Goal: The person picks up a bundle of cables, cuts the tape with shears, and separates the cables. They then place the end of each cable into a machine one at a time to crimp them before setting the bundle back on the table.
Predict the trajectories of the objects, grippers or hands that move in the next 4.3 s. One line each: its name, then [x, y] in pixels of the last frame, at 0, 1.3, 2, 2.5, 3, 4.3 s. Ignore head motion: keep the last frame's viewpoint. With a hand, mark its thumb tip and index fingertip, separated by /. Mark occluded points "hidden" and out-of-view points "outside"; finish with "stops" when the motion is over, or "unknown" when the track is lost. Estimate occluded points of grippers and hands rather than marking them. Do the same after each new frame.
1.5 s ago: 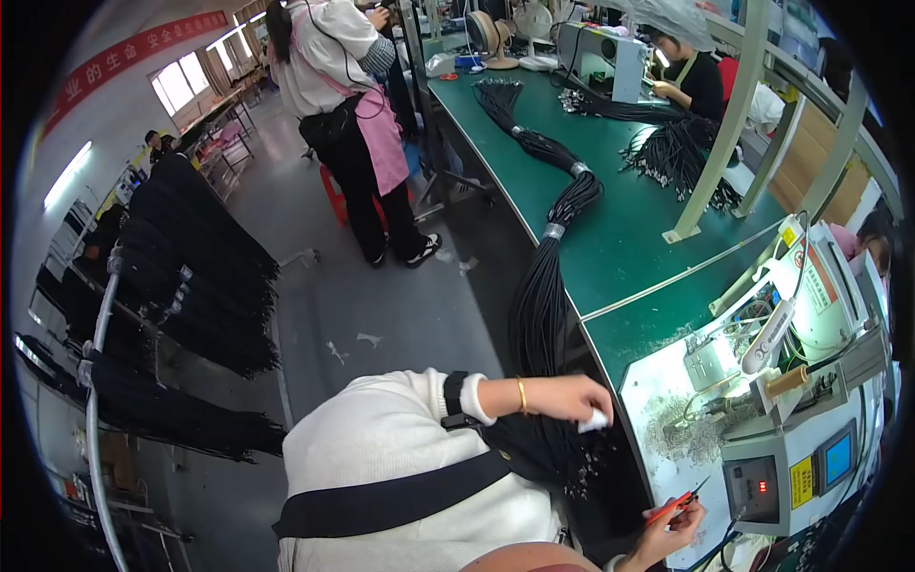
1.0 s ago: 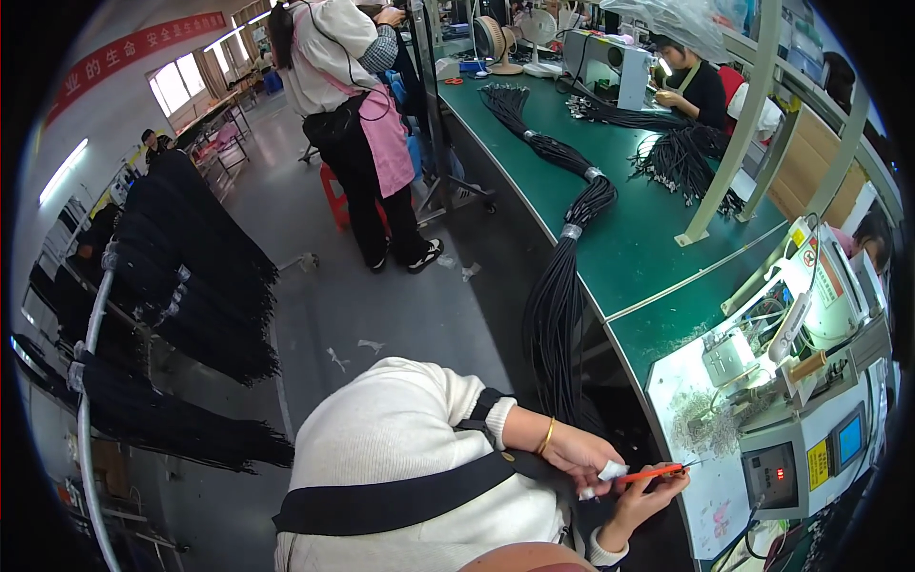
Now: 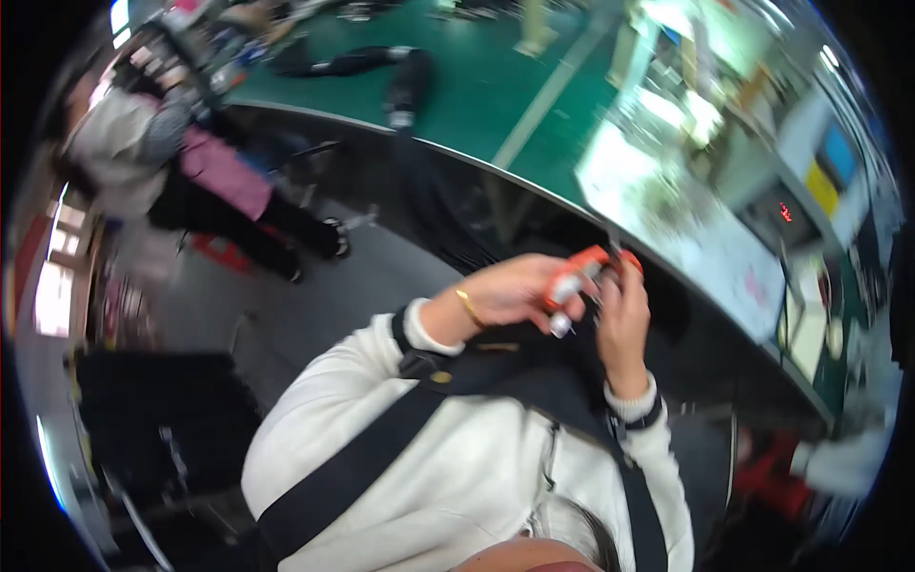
orange-handled shears: [600, 262] [636, 286] [618, 287] [617, 282] [623, 275] [741, 266]
taped bundle of black cables: [403, 126] [403, 126] [403, 126] [403, 126] [403, 126] [304, 142]
left hand: [577, 280]/[586, 295] [599, 273]/[606, 267] [592, 301]/[602, 305] [595, 299]/[604, 302] [615, 271]/[627, 278] [312, 142]/[320, 137]
right hand: [611, 279]/[614, 253] [638, 287]/[619, 258] [628, 284]/[621, 299] [630, 278]/[628, 297] [646, 266]/[631, 288] [500, 166]/[483, 195]

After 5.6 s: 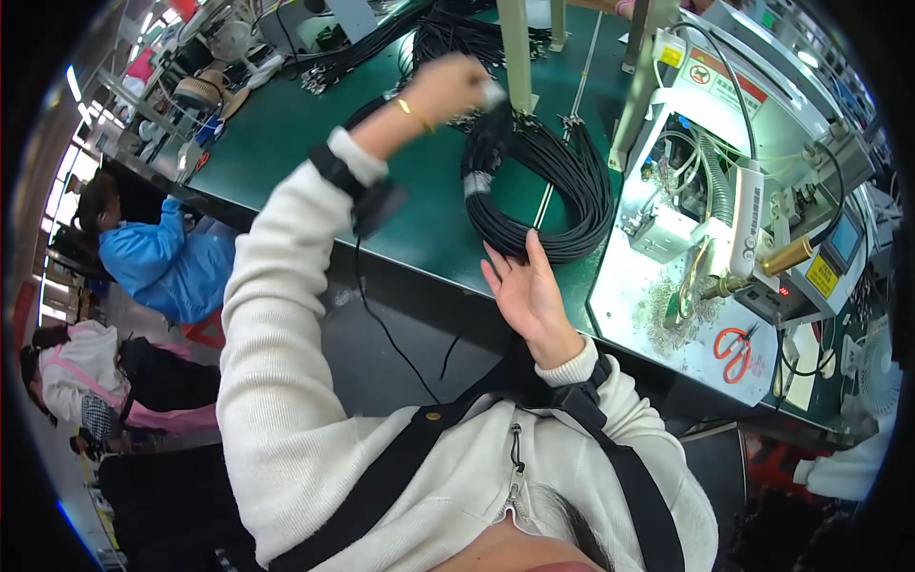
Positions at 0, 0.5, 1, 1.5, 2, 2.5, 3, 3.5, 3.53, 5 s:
taped bundle of black cables: [483, 157] [442, 169] [461, 169] [469, 152] [430, 219] [422, 246] [452, 250] [406, 247] [408, 244] [486, 205]
left hand: [492, 95]/[483, 85] [429, 212]/[441, 229] [451, 64]/[539, 106] [471, 36]/[525, 41] [460, 138]/[480, 160] [466, 213]/[490, 210] [516, 297]/[530, 288] [331, 127]/[314, 116] [322, 140]/[295, 132] [502, 158]/[514, 195]
right hand: [534, 234]/[512, 228] [574, 197]/[527, 185] [423, 224]/[427, 230] [426, 236]/[435, 237] [376, 274]/[393, 263] [367, 299]/[378, 288] [393, 282]/[396, 282] [437, 247]/[439, 247] [443, 245]/[446, 244] [456, 232]/[463, 229]

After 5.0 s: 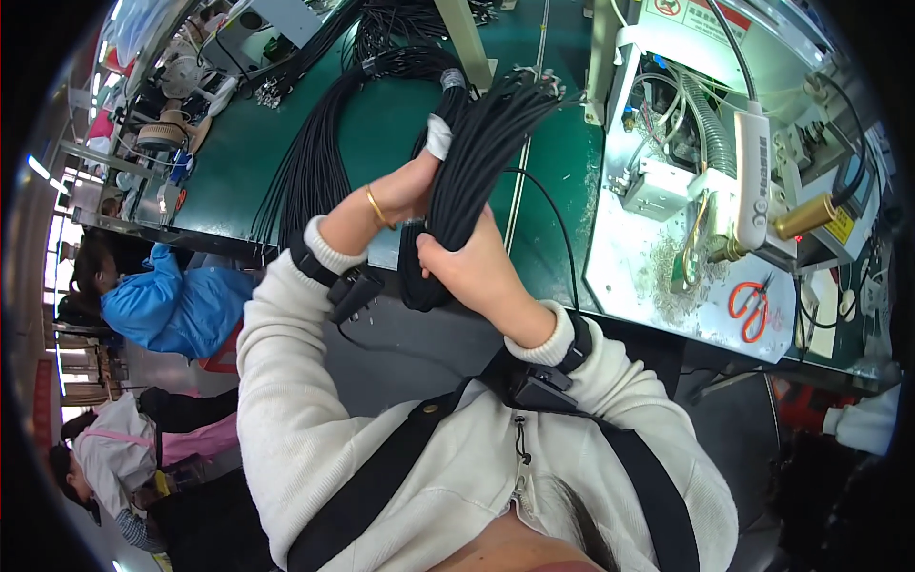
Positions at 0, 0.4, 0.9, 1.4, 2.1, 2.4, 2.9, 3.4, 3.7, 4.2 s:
orange-handled shears: [751, 305] [751, 305] [751, 305] [751, 305] [746, 302] [749, 297] [784, 364] [673, 360] [559, 284] [527, 241]
taped bundle of black cables: [455, 193] [453, 176] [424, 207] [425, 208] [432, 206] [433, 205] [469, 211] [472, 214] [460, 219] [429, 204]
left hand: [461, 140]/[486, 175] [414, 61]/[516, 87] [491, 16]/[490, 18] [510, 260]/[510, 230] [531, 244]/[520, 230] [530, 232]/[517, 226] [483, 186]/[483, 175] [501, 163]/[516, 168] [492, 140]/[516, 153] [163, 146]/[172, 141]
right hand: [425, 231]/[433, 226] [415, 233]/[423, 224] [509, 188]/[500, 191] [564, 229]/[529, 235] [743, 304]/[750, 322] [742, 300]/[753, 318] [773, 370]/[763, 352] [641, 370]/[627, 349] [523, 265]/[517, 256] [513, 243]/[525, 235]

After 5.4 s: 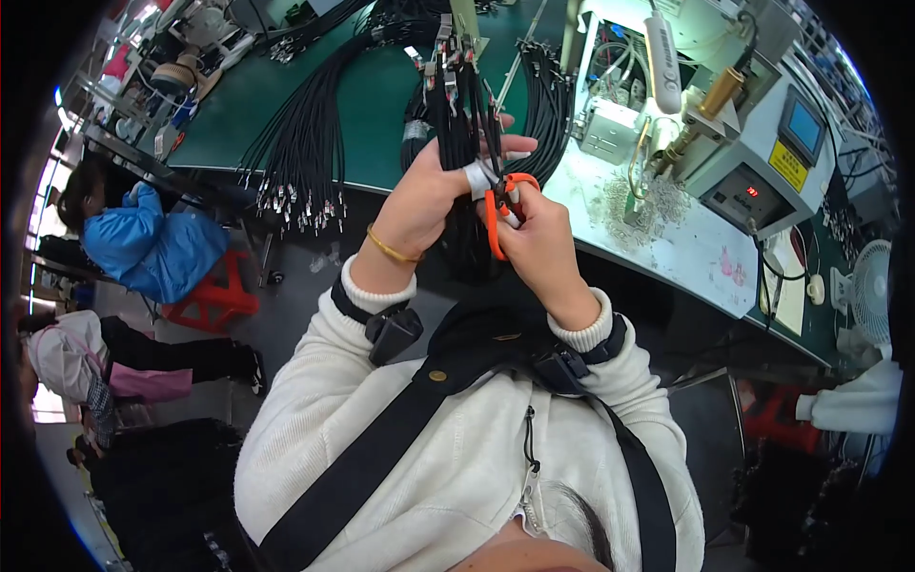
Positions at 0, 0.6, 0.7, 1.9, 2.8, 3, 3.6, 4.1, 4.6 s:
orange-handled shears: [503, 204] [546, 212] [542, 211] [714, 285] [652, 278] [659, 270] [650, 276] [632, 296] [635, 277]
taped bundle of black cables: [436, 150] [430, 137] [427, 138] [439, 135] [449, 146] [443, 142] [461, 137] [477, 134] [485, 135]
left hand: [497, 158]/[500, 119] [410, 153]/[446, 137] [439, 166]/[480, 155] [555, 212]/[573, 207] [603, 269]/[615, 257] [604, 262]/[612, 256] [602, 261]/[606, 252] [599, 251]/[599, 244] [607, 255]/[611, 239]
right hand: [484, 207]/[503, 210] [519, 215]/[525, 210] [517, 215]/[522, 210] [674, 258]/[665, 241] [630, 262]/[637, 214] [624, 263]/[620, 227] [629, 259]/[627, 246] [622, 263]/[631, 248] [624, 255]/[628, 254]

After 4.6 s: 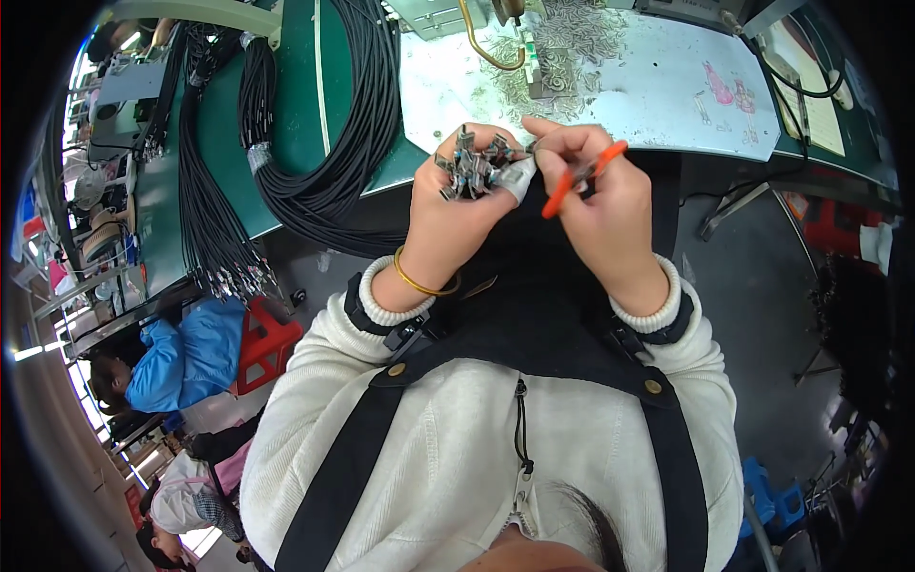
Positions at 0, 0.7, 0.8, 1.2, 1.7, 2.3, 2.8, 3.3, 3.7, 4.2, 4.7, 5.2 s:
orange-handled shears: [579, 177] [544, 192] [547, 191] [541, 188] [608, 81] [569, 53] [570, 53] [607, 123] [618, 148] [583, 212] [585, 185] [562, 196]
taped bundle of black cables: [260, 160] [261, 158] [262, 157] [263, 155] [266, 150] [272, 124] [267, 132] [260, 148] stops
left hand: [521, 168]/[517, 140] [500, 161]/[504, 143] [499, 157]/[499, 139] [493, 154]/[493, 136] [499, 68]/[504, 61] [495, 65]/[498, 58] [503, 64]/[502, 58] [495, 133]/[499, 122] [508, 165]/[524, 157] [490, 160]/[514, 155] [520, 179]/[514, 155] [498, 157]/[498, 146]
right hand: [547, 153]/[551, 148] [518, 194]/[561, 201] [520, 192]/[564, 201] [518, 185]/[559, 203] [571, 64]/[572, 84] [530, 50]/[538, 60] [533, 51]/[541, 60] [565, 96]/[572, 100] [544, 153]/[539, 141] [546, 153]/[539, 141] [540, 162]/[543, 151] [530, 187]/[556, 186]

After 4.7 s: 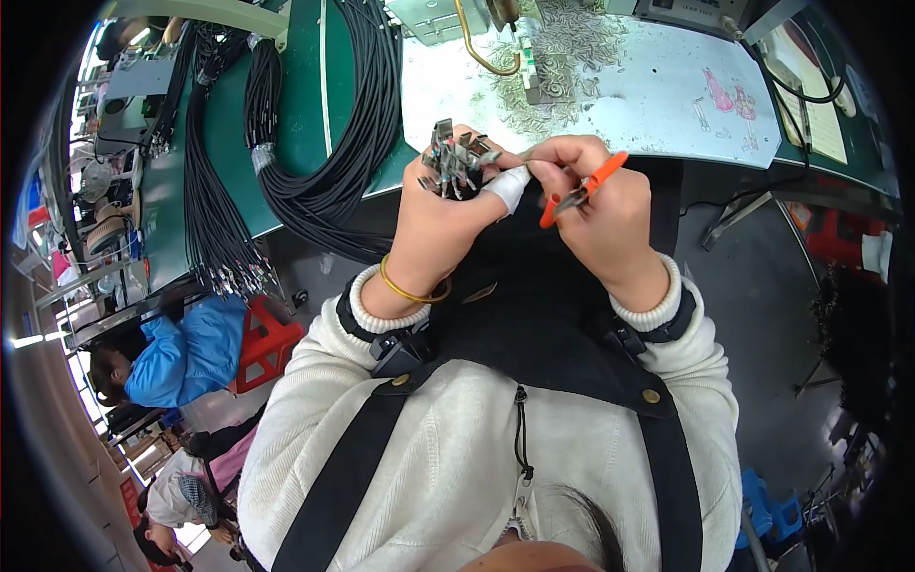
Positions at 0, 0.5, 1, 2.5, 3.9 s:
orange-handled shears: [580, 190] [559, 201] [537, 201] [565, 58] [593, 174]
taped bundle of black cables: [263, 159] [265, 154] [266, 152] [272, 126] [268, 159]
left hand: [516, 184]/[511, 160] [494, 162]/[495, 151] [492, 159]/[492, 149] [499, 70]/[500, 66] [512, 181]/[520, 164]
right hand: [536, 167]/[539, 156] [526, 192]/[553, 191] [513, 198]/[558, 210] [531, 50]/[536, 64] [561, 127]/[567, 101]

